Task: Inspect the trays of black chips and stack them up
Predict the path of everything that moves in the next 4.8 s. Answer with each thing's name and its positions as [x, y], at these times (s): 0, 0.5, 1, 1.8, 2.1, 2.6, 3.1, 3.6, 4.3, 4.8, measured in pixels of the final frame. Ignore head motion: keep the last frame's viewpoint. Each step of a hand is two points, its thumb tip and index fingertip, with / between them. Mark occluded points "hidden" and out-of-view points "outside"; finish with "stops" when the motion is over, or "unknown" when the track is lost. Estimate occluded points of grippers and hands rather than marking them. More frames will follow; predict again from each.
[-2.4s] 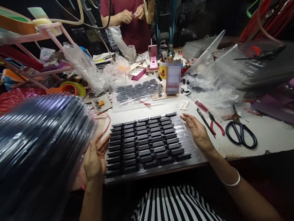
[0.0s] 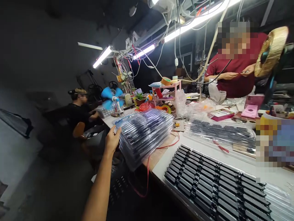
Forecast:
clear tray of black chips: [221, 187] [221, 187] [221, 187] [221, 187] [221, 187] [217, 190] [218, 195] [220, 206] [214, 191] [208, 185]
clear ribbed plastic tray cover: [143, 122] [141, 115] [176, 107] [231, 166] [222, 187] [221, 190] [221, 194] [224, 203] [216, 191] [210, 185]
left hand: [122, 127]/[120, 125] [119, 112]/[108, 106] [144, 122]/[138, 116] [156, 151]/[161, 150] [169, 153]/[171, 147] [181, 158]/[180, 148] [169, 167]/[175, 159] [166, 164]/[173, 158] [183, 154]/[177, 149] [180, 158]/[176, 150]

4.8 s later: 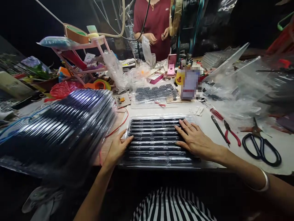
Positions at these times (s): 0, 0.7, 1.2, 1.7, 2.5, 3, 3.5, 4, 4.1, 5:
clear tray of black chips: [158, 142] [165, 141] [159, 143] [162, 139] [163, 138] [162, 138] [162, 140] [166, 140] [166, 140] [167, 135]
clear ribbed plastic tray cover: [160, 141] [166, 140] [161, 142] [164, 138] [165, 137] [164, 136] [164, 138] [169, 134] [170, 128] [236, 105]
left hand: [133, 136]/[128, 129] [148, 139]/[140, 126] [133, 139]/[131, 128] [131, 134]/[131, 126] [139, 140]/[136, 127] [126, 137]/[125, 128] [129, 141]/[128, 130] [122, 135]/[124, 130] [118, 136]/[122, 132] [141, 146]/[135, 132]
right hand: [176, 142]/[176, 126] [151, 136]/[151, 117] [179, 136]/[177, 122] [187, 128]/[181, 123] [162, 131]/[163, 131] [191, 129]/[192, 121] [196, 130]/[196, 123] [206, 127]/[205, 114] [207, 125]/[206, 112] [266, 144]/[263, 125]

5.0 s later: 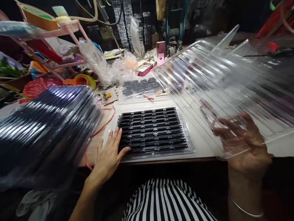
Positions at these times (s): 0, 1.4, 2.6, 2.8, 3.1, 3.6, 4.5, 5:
clear ribbed plastic tray cover: [218, 95] [152, 129] [142, 119] [144, 120] [142, 119] [153, 132] stops
right hand: [245, 133]/[243, 114] [190, 142]/[187, 130] [204, 128]/[193, 110] [210, 128]/[193, 109] [203, 135]/[196, 110] [193, 139]/[192, 128] [165, 137]/[164, 118] [169, 117]/[168, 104]

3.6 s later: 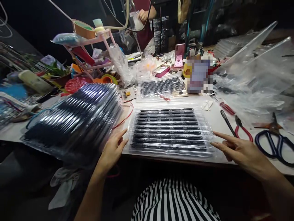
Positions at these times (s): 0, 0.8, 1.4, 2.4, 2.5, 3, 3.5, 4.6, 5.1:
clear tray of black chips: [170, 131] [170, 131] [170, 131] [170, 131] [170, 131] [170, 131] [170, 131] [171, 145] [173, 149]
clear ribbed plastic tray cover: [170, 129] [167, 129] [169, 129] [169, 130] [169, 130] [168, 130] [169, 131] [172, 141] [174, 145]
left hand: [128, 137]/[127, 128] [145, 131]/[140, 118] [149, 133]/[147, 120] [148, 126]/[149, 124] [149, 126]/[149, 125] [164, 127]/[166, 115] [160, 129]/[158, 115] [130, 156]/[132, 144] [132, 158]/[136, 148]
right hand: [213, 140]/[211, 130] [182, 135]/[181, 118] [189, 115]/[187, 104] [169, 131]/[167, 116] [169, 132]/[166, 116] [169, 131]/[166, 115] [173, 128]/[168, 116] [216, 142]/[205, 131] [220, 141]/[210, 131]

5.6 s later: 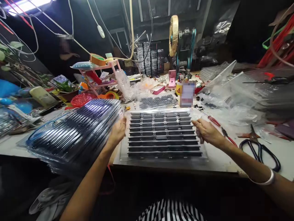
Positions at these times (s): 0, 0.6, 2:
clear tray of black chips: [162, 135] [163, 142] [163, 144]
clear ribbed plastic tray cover: [163, 134] [164, 141] [164, 143]
right hand: [193, 120]/[194, 126] [174, 135]/[172, 125] [172, 135]/[170, 125]

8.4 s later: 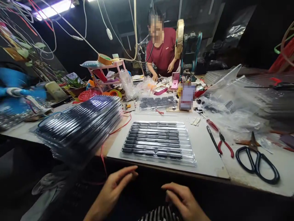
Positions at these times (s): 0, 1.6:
clear tray of black chips: [158, 141] [228, 219]
clear ribbed plastic tray cover: [159, 140] [230, 218]
left hand: [131, 174]/[136, 167] [233, 220]/[219, 194]
right hand: [168, 194]/[162, 190] outside

